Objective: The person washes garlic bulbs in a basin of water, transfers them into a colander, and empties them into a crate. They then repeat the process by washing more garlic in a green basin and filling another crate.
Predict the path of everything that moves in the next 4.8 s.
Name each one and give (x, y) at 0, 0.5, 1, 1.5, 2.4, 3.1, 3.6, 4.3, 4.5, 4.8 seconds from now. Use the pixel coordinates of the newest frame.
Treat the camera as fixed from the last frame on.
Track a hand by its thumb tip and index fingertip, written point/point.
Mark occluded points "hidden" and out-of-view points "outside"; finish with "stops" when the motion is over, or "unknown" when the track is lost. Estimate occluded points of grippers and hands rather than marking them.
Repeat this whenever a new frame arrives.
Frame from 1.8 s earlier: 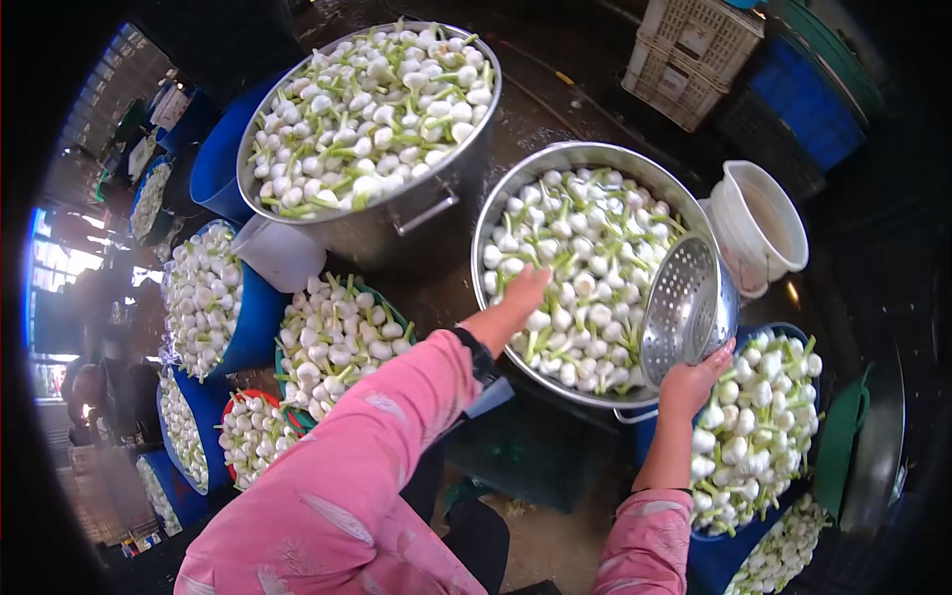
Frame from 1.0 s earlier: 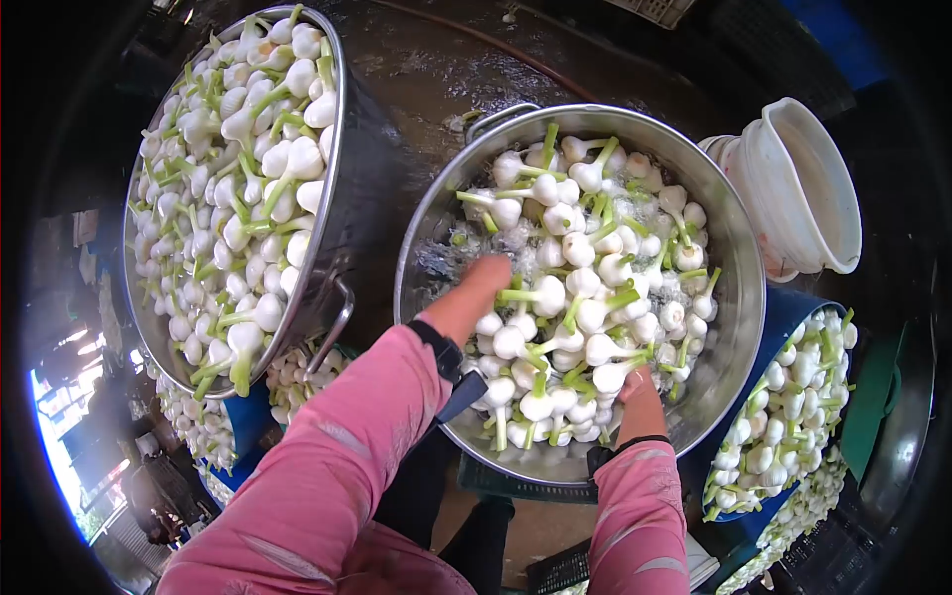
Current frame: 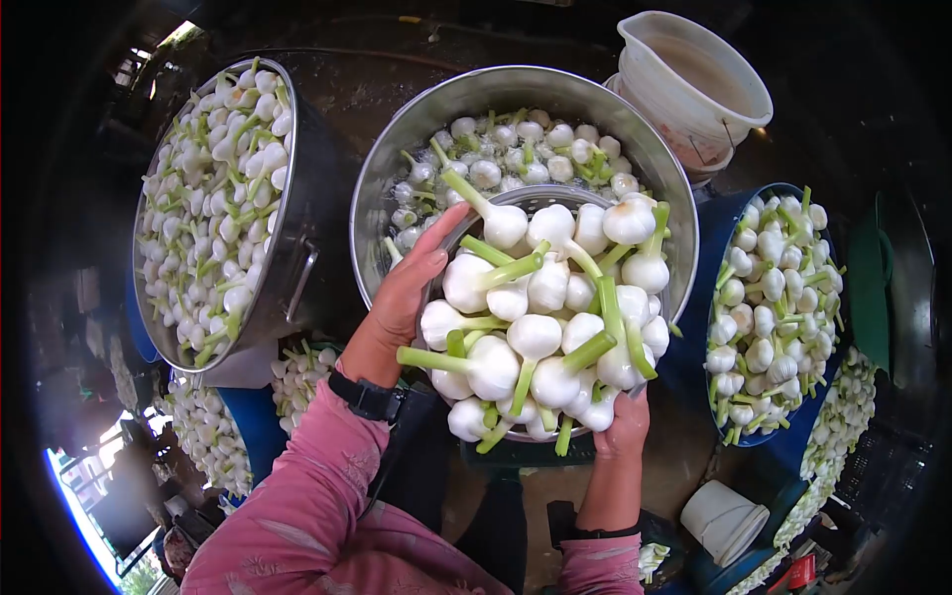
perforated steel colander: (543, 312) (563, 516) (563, 515) (259, 107) (275, 210) (278, 213) (249, 215) (559, 522) (572, 506) (567, 488)
heap of garlic bulbs: (543, 312) (561, 504) (527, 401) (527, 401) (527, 401) (527, 401) (527, 401) (527, 401) (527, 401) hidden
heap of garlic bulbs: hidden hidden hidden hidden (234, 218) (223, 217) (183, 225) (531, 538) (551, 511) (525, 449)
left hand: (447, 258)/(470, 214) (507, 481)/(522, 470) (502, 474)/(510, 481) (179, 321)/(189, 332) (189, 220)/(200, 227) (177, 247)/(191, 250) (88, 291)/(103, 269) (451, 513)/(480, 498) (480, 489)/(511, 483) (491, 473)/(510, 479)
right hand: (610, 387)/(626, 349) (618, 532)/(621, 506) (620, 507)/(602, 510) (178, 198)/(149, 137) (232, 210)/(257, 193) (252, 209)/(261, 197) (208, 237)/(219, 212) (624, 547)/(614, 539) (629, 496)/(617, 492) (609, 462)/(595, 468)

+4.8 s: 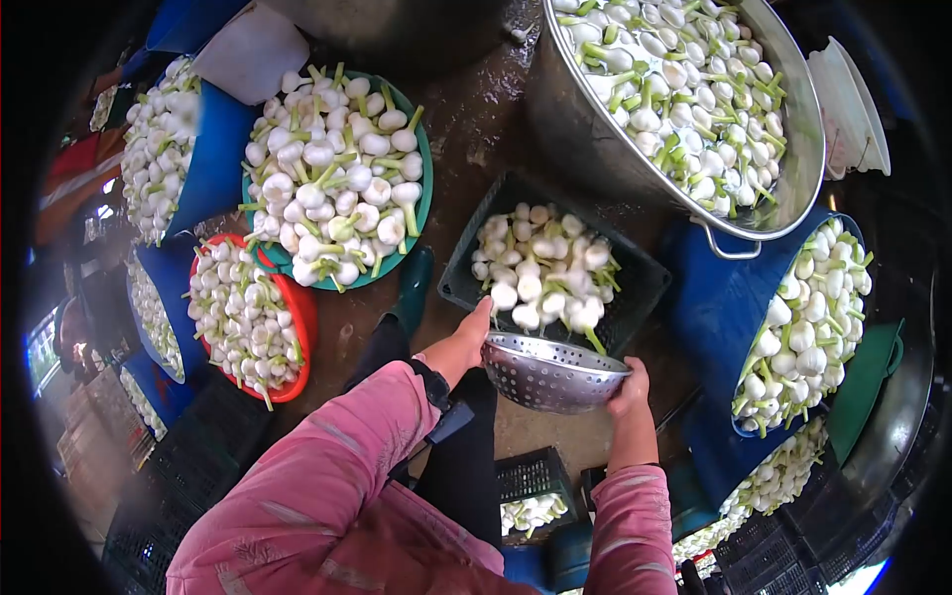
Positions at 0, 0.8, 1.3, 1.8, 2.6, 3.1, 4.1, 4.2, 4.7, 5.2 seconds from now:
perforated steel colander: (553, 372) (700, 92) (700, 92) hidden hidden hidden hidden hidden hidden hidden
handful of garlic bulbs: hidden hidden (345, 246) (342, 254) (352, 246) (350, 251) (348, 262) (347, 265) (391, 309) (507, 272)
left hand: (494, 298)/(502, 324) (356, 323)/(370, 321) (297, 260)/(295, 282) (301, 277)/(317, 274) (310, 265)/(327, 261) (301, 261)/(320, 251) (301, 262)/(323, 251) (300, 262)/(323, 249) (352, 303)/(374, 294) (340, 278)/(331, 275)
right hand: (625, 360)/(602, 361) (696, 186)/(665, 184) (386, 209)/(403, 208) (376, 234)/(386, 234) (384, 219)/(382, 225) (378, 239)/(374, 237) (352, 246)/(351, 238) (354, 249)/(354, 238) (410, 285)/(413, 260) (416, 302)/(431, 296)

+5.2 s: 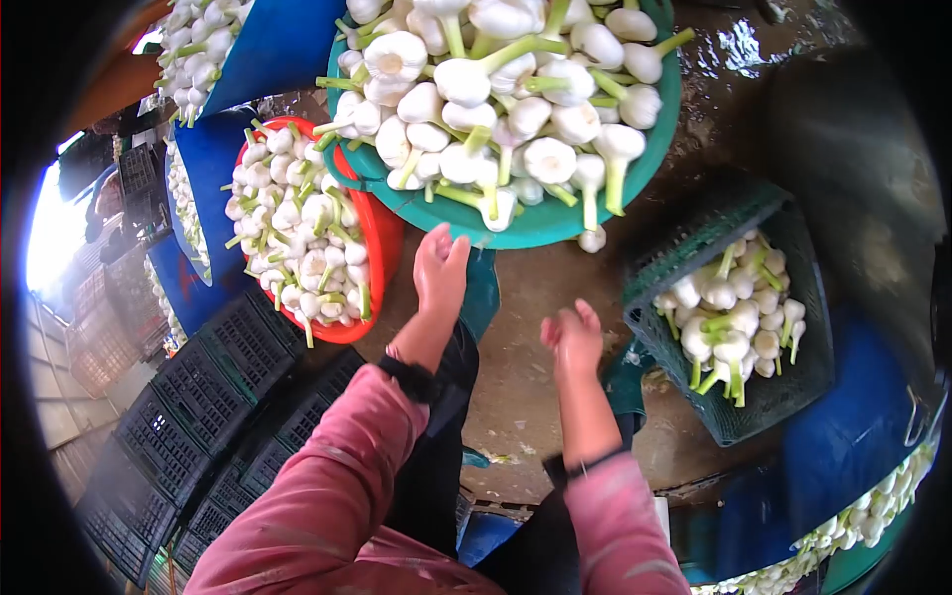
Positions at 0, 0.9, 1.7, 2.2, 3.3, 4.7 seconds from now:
handful of garlic bulbs: hidden (543, 171) (544, 178) (523, 199) hidden hidden
handful of garlic bulbs: hidden hidden hidden hidden (556, 132) (544, 151)
left hand: (473, 241)/(454, 228) (474, 168)/(506, 164) (485, 171)/(511, 168) (482, 186)/(505, 183) (504, 152)/(506, 159) (522, 160)/(514, 164)
right hand: (577, 310)/(594, 304) (595, 160)/(636, 139) (604, 136)/(592, 140) (568, 185)/(572, 173) (617, 93)/(633, 67) (563, 139)/(596, 131)

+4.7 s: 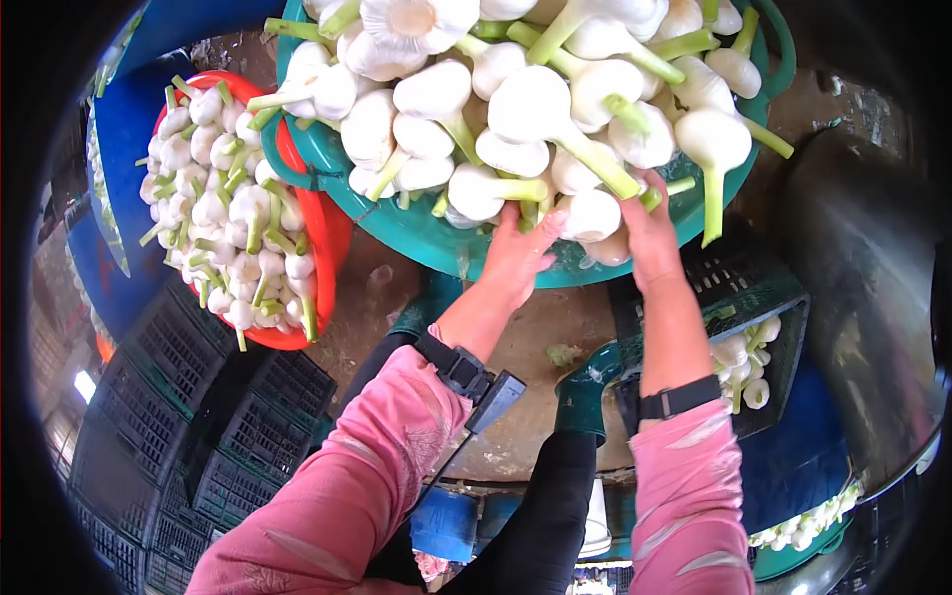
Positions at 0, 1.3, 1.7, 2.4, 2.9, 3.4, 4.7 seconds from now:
handful of garlic bulbs: hidden (634, 214) (591, 193) (577, 205) (659, 388) (756, 396) hidden
left hand: (563, 202)/(533, 184) (517, 199)/(505, 202) (521, 188)/(531, 200) (525, 195)/(536, 195) (564, 396)/(545, 294) (715, 406)/(738, 365) (580, 192)/(586, 189)
right hand: (615, 180)/(641, 167) (712, 236)/(742, 216) (671, 146)/(663, 148) (627, 181)/(632, 189) (665, 366)/(676, 334) (732, 406)/(757, 399) (621, 182)/(646, 175)

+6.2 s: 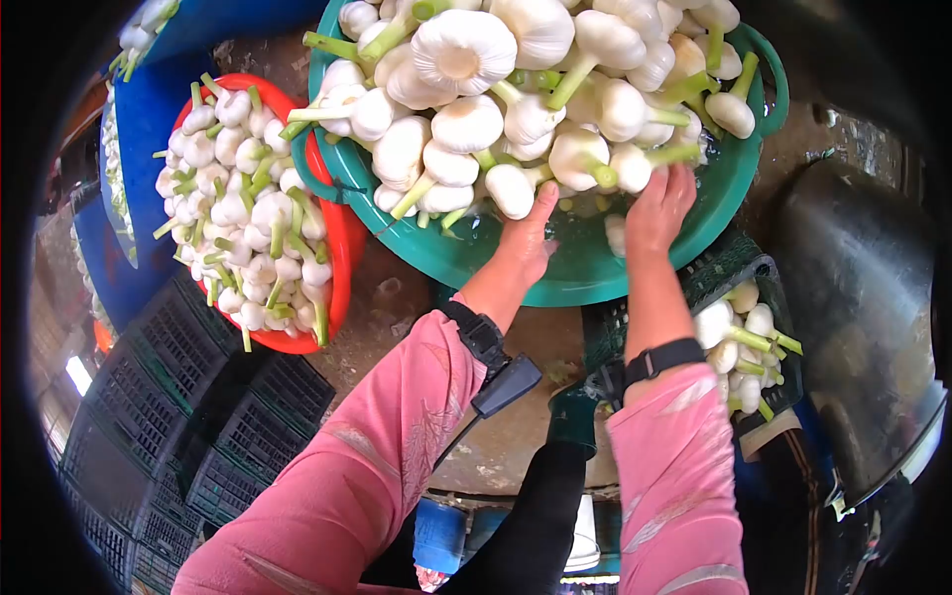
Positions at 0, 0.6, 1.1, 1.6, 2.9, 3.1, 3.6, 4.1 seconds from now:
handful of garlic bulbs: (602, 171) (594, 198) (581, 211) (580, 240) (741, 418) (736, 427) hidden hidden
left hand: (553, 189)/(527, 189) (544, 190)/(540, 179) (557, 199)/(560, 183) (562, 215)/(546, 204) (724, 477)/(750, 440) (703, 471)/(718, 444) (592, 363)/(596, 353) (481, 334)/(484, 325)
right hand: (650, 180)/(665, 164) (636, 172)/(606, 177) (618, 178)/(605, 187) (609, 224)/(627, 221) (743, 441)/(753, 431) (759, 432)/(779, 423) (727, 352)/(743, 323) (631, 175)/(654, 141)

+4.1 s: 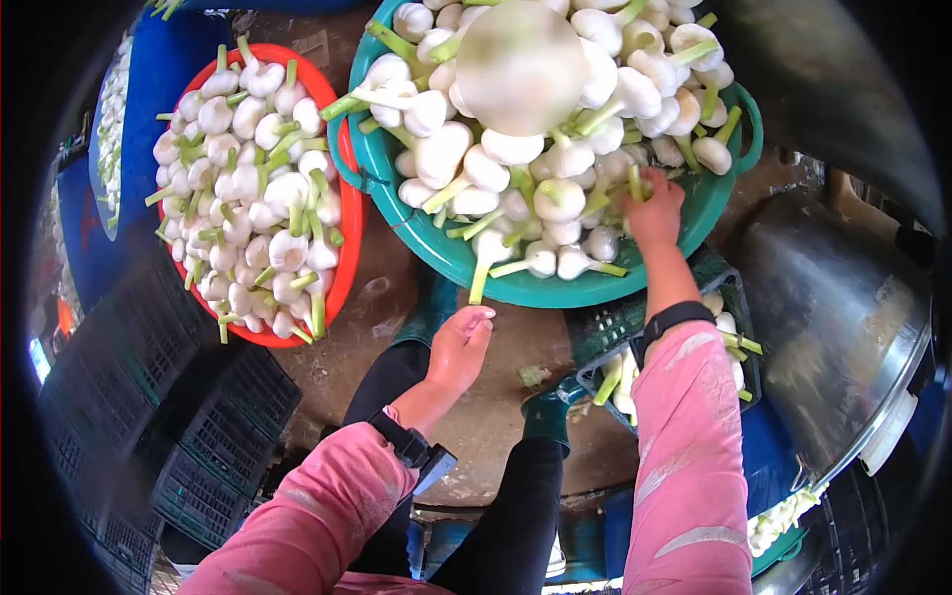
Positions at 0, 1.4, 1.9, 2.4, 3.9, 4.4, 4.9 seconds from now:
dark green plastic crate: (654, 350) (692, 381) (672, 404) (525, 534) (469, 580) stops
left hand: (487, 327)/(489, 318) (640, 296)/(632, 276) (650, 295)/(649, 290) (577, 523)/(582, 516) outside/(679, 589) unknown
right hand: (626, 197)/(647, 170) (705, 429)/(699, 426) (672, 452)/(667, 448) (456, 525)/(446, 518) (245, 594)/(250, 589) unknown

